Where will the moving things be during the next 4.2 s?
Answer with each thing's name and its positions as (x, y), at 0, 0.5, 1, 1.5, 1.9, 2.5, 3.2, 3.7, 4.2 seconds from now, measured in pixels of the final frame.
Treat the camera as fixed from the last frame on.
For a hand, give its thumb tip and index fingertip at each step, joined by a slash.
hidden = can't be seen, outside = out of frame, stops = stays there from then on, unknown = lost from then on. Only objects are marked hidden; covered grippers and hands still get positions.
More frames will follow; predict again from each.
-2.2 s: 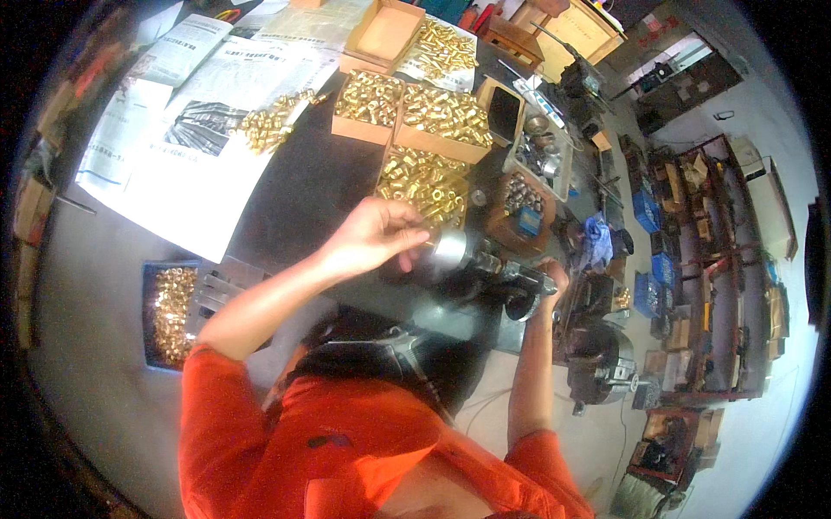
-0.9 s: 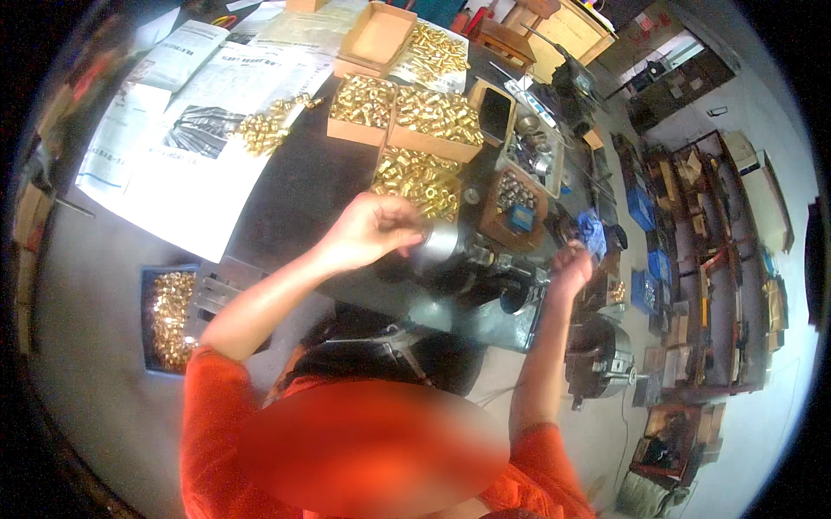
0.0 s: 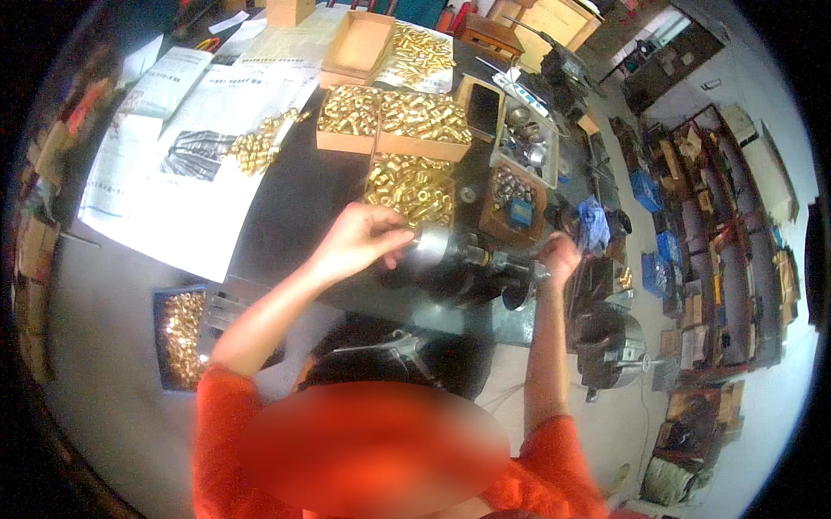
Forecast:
metal hand crank: (543, 261) (532, 274) (544, 308) (533, 290) (532, 295) (539, 317) (537, 292) (561, 290) (548, 254)
small brass fitting: hidden hidden hidden hidden (314, 175) (418, 238) (413, 240) (408, 242) (403, 220)
left hand: (409, 239)/(409, 239) (396, 234)/(396, 229) (413, 166)/(411, 155) (268, 175)/(258, 170) (317, 186)/(311, 179) (406, 244)/(415, 235) (408, 245)/(412, 237) (400, 241)/(401, 239) (400, 214)/(398, 215)
right hand: (556, 239)/(551, 240) (546, 263)/(538, 264) (568, 304)/(559, 309) (544, 279)/(538, 283) (545, 282)/(538, 282) (565, 302)/(557, 305) (542, 274)/(534, 265) (589, 273)/(580, 274) (568, 240)/(560, 240)

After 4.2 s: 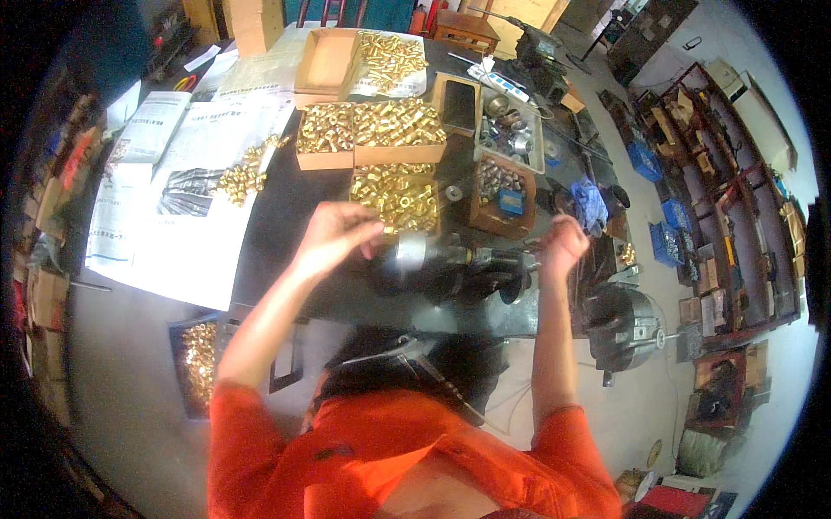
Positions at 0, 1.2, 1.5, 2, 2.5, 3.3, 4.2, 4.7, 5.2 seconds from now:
metal hand crank: (544, 243) (528, 289) (527, 291) (525, 299) (556, 267) (559, 263) (537, 309) (555, 274) (538, 253)
small brass fitting: hidden (268, 205) (301, 214) (400, 244) (398, 246) (386, 254) (396, 249) (386, 247) (405, 193)
left hand: (383, 225)/(383, 226) (268, 209)/(259, 204) (298, 221)/(299, 216) (392, 252)/(396, 243) (391, 242)/(393, 253) (384, 255)/(387, 244) (390, 248)/(391, 253) (383, 236)/(380, 255) (404, 197)/(402, 192)
right hand: (562, 225)/(554, 226) (548, 274)/(541, 278) (549, 275)/(542, 280) (555, 283)/(546, 286) (589, 247)/(582, 249) (579, 238)/(568, 240) (566, 284)/(555, 290) (588, 255)/(576, 257) (548, 246)/(541, 240)

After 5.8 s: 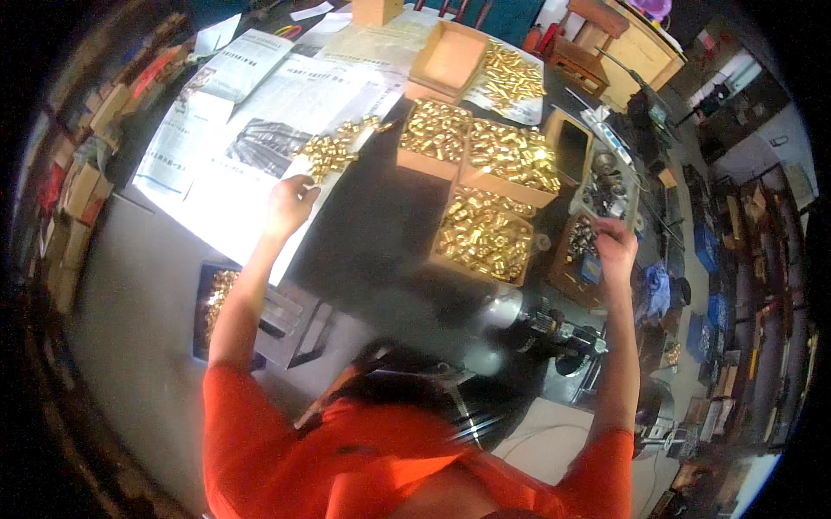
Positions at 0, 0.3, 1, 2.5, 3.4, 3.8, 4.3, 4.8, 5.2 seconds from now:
metal hand crank: (595, 348) (595, 348) (595, 348) (619, 345) (609, 367) (606, 319) (585, 359) (589, 350) (583, 356)
small brass fitting: (309, 187) hidden hidden (472, 285) (481, 289) (481, 273) hidden hidden hidden
left hand: (321, 189)/(316, 181) (320, 176)/(314, 167) (325, 191)/(323, 184) (468, 287)/(475, 273) (477, 287)/(481, 281) (474, 268)/(476, 263) (365, 188)/(360, 176) (321, 168)/(316, 161) (418, 248)/(423, 236)
right hand: (604, 237)/(600, 222) (589, 215)/(598, 187) (572, 183)/(578, 157) (644, 329)/(635, 327) (637, 362)/(624, 362) (630, 305)/(621, 300) (602, 349)/(594, 345) (601, 342)/(595, 335) (600, 342)/(593, 342)

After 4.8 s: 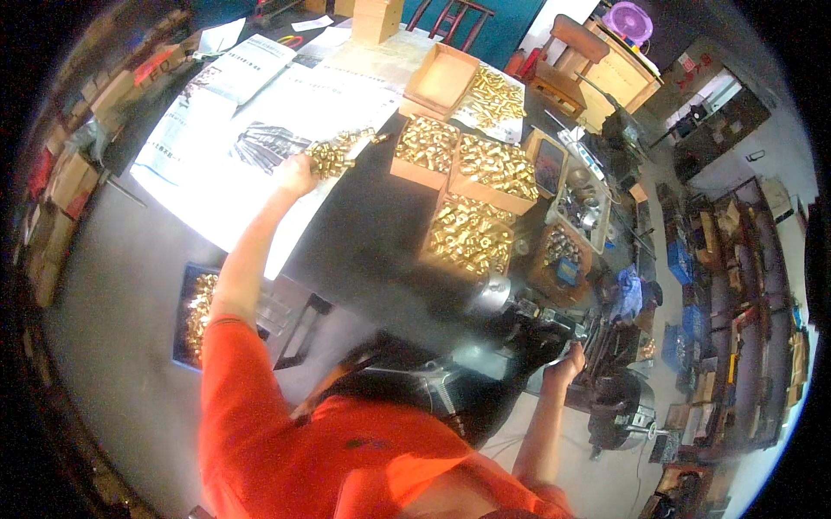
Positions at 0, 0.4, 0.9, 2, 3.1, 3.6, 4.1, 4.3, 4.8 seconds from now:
metal hand crank: (567, 348) (562, 352) (560, 365) (581, 335) (585, 366) (569, 348) (563, 351) (564, 351) (558, 363)
small brass fitting: hidden (420, 246) (480, 282) (482, 282) hidden hidden hidden hidden hidden
small brass fitting: hidden hidden hidden hidden hidden hidden hidden (400, 221) (479, 282)
left hand: (316, 175)/(312, 169) (414, 247)/(417, 237) (472, 283)/(472, 281) (481, 278)/(476, 284) (420, 209)/(422, 198) (324, 169)/(320, 161) (328, 179)/(320, 179) (393, 221)/(393, 218) (469, 284)/(475, 279)
right hand: (578, 342)/(572, 336) (577, 342)/(570, 342) (583, 359)/(577, 358) (579, 314)/(577, 311) (614, 360)/(606, 360) (577, 337)/(573, 332) (574, 339)/(569, 339) (575, 343)/(571, 344) (582, 358)/(575, 355)

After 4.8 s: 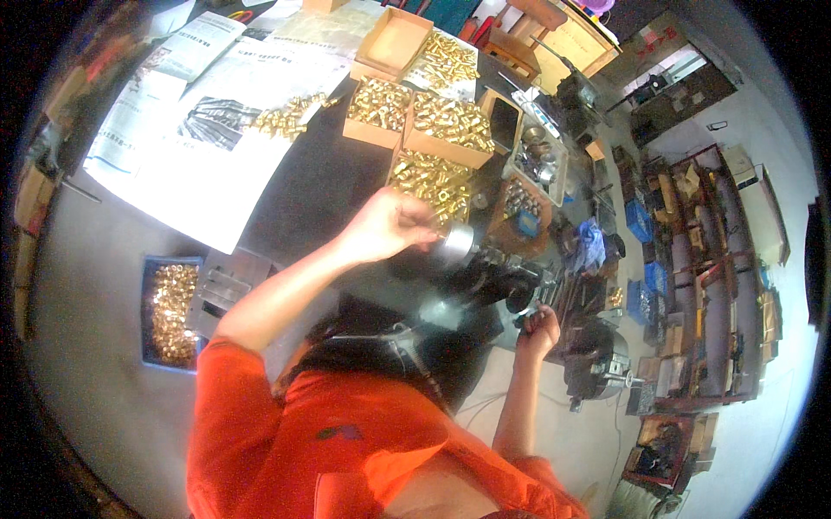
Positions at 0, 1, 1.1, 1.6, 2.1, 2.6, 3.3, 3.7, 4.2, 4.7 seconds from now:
metal hand crank: (527, 315) (543, 286) (543, 284) (529, 311) (560, 293) (534, 303) (531, 303) (529, 305) (526, 314) (534, 302)
small brass fitting: hidden hidden hidden hidden hidden hidden hidden (353, 206) (442, 231) (441, 234)
left hand: (430, 236)/(436, 231) (434, 233)/(439, 227) (434, 231)/(438, 226) (428, 230)/(429, 227) (441, 178)/(437, 172) (264, 133)/(258, 126) (262, 153)/(265, 146) (348, 203)/(349, 194) (434, 229)/(434, 231) (434, 229)/(434, 234)
right hand: (550, 309)/(543, 307) (548, 269)/(541, 264) (551, 264)/(544, 259) (553, 303)/(542, 304) (588, 285)/(579, 283) (545, 292)/(538, 293) (543, 293)/(536, 290) (540, 296)/(534, 292) (548, 307)/(541, 305) (544, 294)/(539, 297)

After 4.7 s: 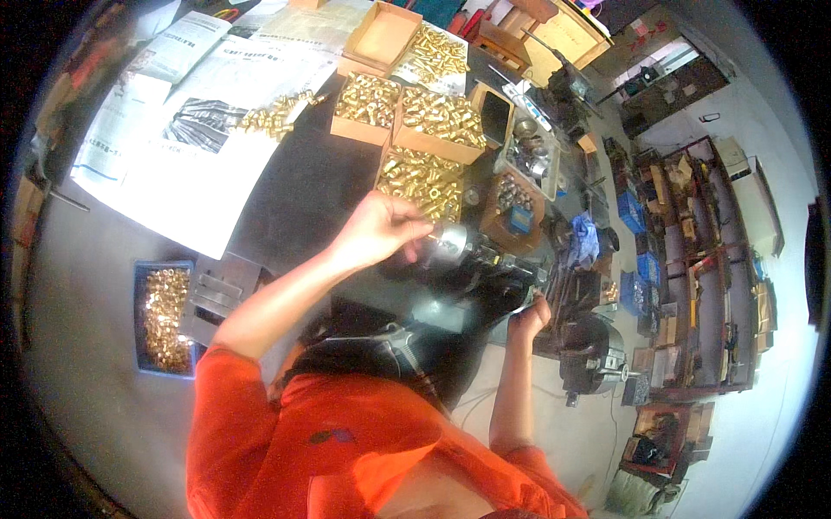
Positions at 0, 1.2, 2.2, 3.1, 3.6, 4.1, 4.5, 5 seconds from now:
metal hand crank: (528, 298) (534, 273) (541, 315) (524, 305) (521, 311) (546, 273) (534, 293) (544, 312)
small brass fitting: hidden hidden hidden (310, 166) (434, 234) (431, 234) (434, 233) (424, 230)
left hand: (426, 229)/(427, 234) (428, 229)/(428, 229) (422, 185)/(419, 181) (312, 161)/(307, 158) (426, 235)/(431, 232) (423, 242)/(431, 229) (426, 242)/(431, 232) (419, 229)/(419, 228)
right hand: (539, 290)/(533, 293) (552, 252)/(544, 249) (573, 309)/(562, 311) (539, 293)/(532, 294) (544, 304)/(537, 303) (573, 255)/(565, 255) (533, 271)/(529, 266) (577, 302)/(565, 303)

